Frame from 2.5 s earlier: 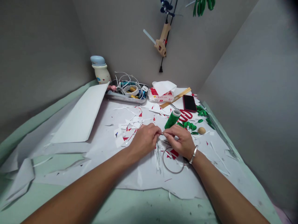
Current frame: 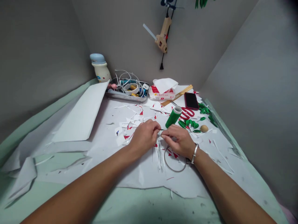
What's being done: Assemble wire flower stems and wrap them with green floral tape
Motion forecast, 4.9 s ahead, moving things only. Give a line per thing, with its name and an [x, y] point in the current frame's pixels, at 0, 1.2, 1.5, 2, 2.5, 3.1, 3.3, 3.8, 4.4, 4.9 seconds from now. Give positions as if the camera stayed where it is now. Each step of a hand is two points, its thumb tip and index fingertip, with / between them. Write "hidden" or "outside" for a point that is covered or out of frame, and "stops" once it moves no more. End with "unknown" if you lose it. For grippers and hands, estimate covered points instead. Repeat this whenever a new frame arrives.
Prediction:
thin green-wrapped wire stem: [162, 129] [164, 127] [164, 133] [162, 130] [163, 128] [164, 129] [163, 128] [165, 130] [165, 130] [166, 134]
left hand: [157, 130]/[160, 131] [159, 129]/[162, 130] [159, 135]/[163, 137] [157, 131]/[160, 132] [158, 129]/[161, 131] [160, 130]/[162, 132] [158, 130]/[160, 131] [160, 130]/[163, 131] [160, 131]/[163, 132] [161, 136]/[165, 137]
right hand: [164, 137]/[161, 139] [166, 134]/[163, 136] [167, 132]/[164, 133] [164, 136]/[162, 137] [165, 136]/[162, 138] [166, 132]/[163, 133] [164, 138]/[161, 139] [167, 133]/[164, 134] [167, 131]/[164, 133] [169, 130]/[166, 132]

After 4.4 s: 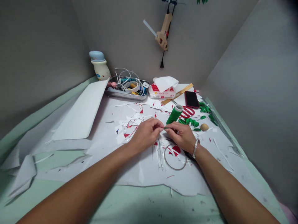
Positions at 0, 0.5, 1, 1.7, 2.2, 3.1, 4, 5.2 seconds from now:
right hand: [167, 130]/[164, 131] [169, 128]/[167, 130] [167, 131]/[164, 133] [167, 130]/[165, 131] [164, 136]/[161, 137] [168, 128]/[165, 131] [165, 134]/[162, 135] [167, 129]/[164, 130]

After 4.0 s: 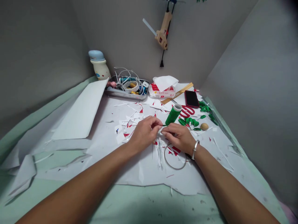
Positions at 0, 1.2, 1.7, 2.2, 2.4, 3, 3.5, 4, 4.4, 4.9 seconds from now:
thin green-wrapped wire stem: [164, 126] [165, 129] [165, 133] [161, 130] [165, 133] [165, 133] [162, 129] [164, 124] [166, 132] [162, 130]
left hand: [158, 127]/[162, 128] [161, 130]/[164, 132] [158, 133]/[163, 135] [157, 130]/[160, 132] [160, 134]/[164, 135] [159, 134]/[163, 135] [157, 129]/[160, 131] [159, 126]/[161, 127] [160, 134]/[164, 135] [157, 132]/[161, 134]
right hand: [165, 133]/[162, 134] [167, 128]/[163, 130] [167, 128]/[164, 130] [164, 134]/[161, 135] [169, 127]/[166, 129] [167, 129]/[164, 131] [164, 134]/[161, 134] [164, 133]/[161, 134] [168, 127]/[165, 130] [165, 132]/[162, 133]

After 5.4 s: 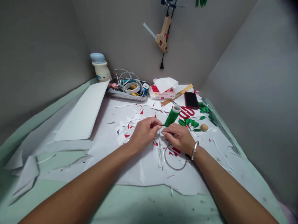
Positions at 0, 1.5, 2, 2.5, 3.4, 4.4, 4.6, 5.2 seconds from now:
thin green-wrapped wire stem: [163, 125] [167, 133] [168, 135] [166, 134] [165, 136] [162, 125] [161, 129] [163, 124]
left hand: [160, 126]/[162, 127] [165, 135]/[165, 132] [165, 137]/[165, 138] [163, 136]/[163, 137] [162, 137]/[163, 139] [158, 126]/[159, 127] [157, 130]/[159, 131] [160, 125]/[161, 126]
right hand: [165, 133]/[162, 135] [170, 127]/[168, 128] [170, 128]/[167, 130] [169, 133]/[166, 135] [167, 129]/[165, 133] [163, 130]/[161, 133] [164, 134]/[161, 135] [166, 129]/[162, 130]

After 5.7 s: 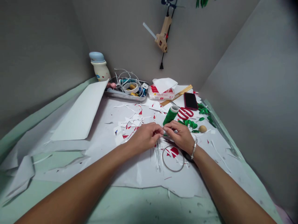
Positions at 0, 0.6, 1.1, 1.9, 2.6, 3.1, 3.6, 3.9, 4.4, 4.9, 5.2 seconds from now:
thin green-wrapped wire stem: [164, 134] [164, 134] [160, 129] [162, 132] [164, 135] [160, 132] [161, 127] [164, 135] [161, 131] [161, 127] [165, 135]
left hand: [159, 136]/[163, 137] [159, 136]/[164, 138] [155, 131]/[159, 132] [157, 134]/[161, 136] [158, 136]/[162, 138] [156, 132]/[159, 134] [156, 128]/[159, 130] [158, 137]/[162, 138] [156, 132]/[160, 134] [157, 129]/[159, 130] [159, 136]/[163, 137]
right hand: [166, 129]/[163, 131] [167, 129]/[164, 132] [162, 137]/[159, 138] [165, 132]/[162, 133] [166, 131]/[164, 133] [163, 136]/[160, 137] [162, 137]/[159, 139] [166, 130]/[163, 133] [163, 137]/[160, 138] [162, 137]/[160, 139] [167, 130]/[164, 132]

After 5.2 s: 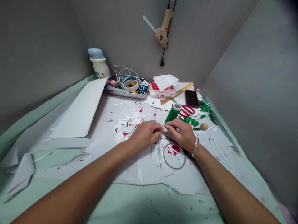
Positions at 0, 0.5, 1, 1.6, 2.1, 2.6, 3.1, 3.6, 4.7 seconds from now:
thin green-wrapped wire stem: [165, 133] [164, 127] [161, 127] [161, 125] [164, 125] [165, 129] [165, 133] [161, 130] [162, 124]
left hand: [159, 133]/[164, 135] [160, 129]/[163, 130] [155, 128]/[159, 130] [155, 126]/[158, 128] [159, 127]/[161, 128] [160, 130]/[164, 132] [158, 133]/[164, 134] [155, 130]/[160, 131] [156, 125]/[159, 127]
right hand: [168, 127]/[164, 129] [167, 128]/[163, 129] [163, 135]/[160, 136] [162, 136]/[159, 138] [165, 131]/[162, 132] [167, 127]/[164, 129] [168, 127]/[165, 129] [164, 132]/[161, 133] [162, 135]/[159, 137]

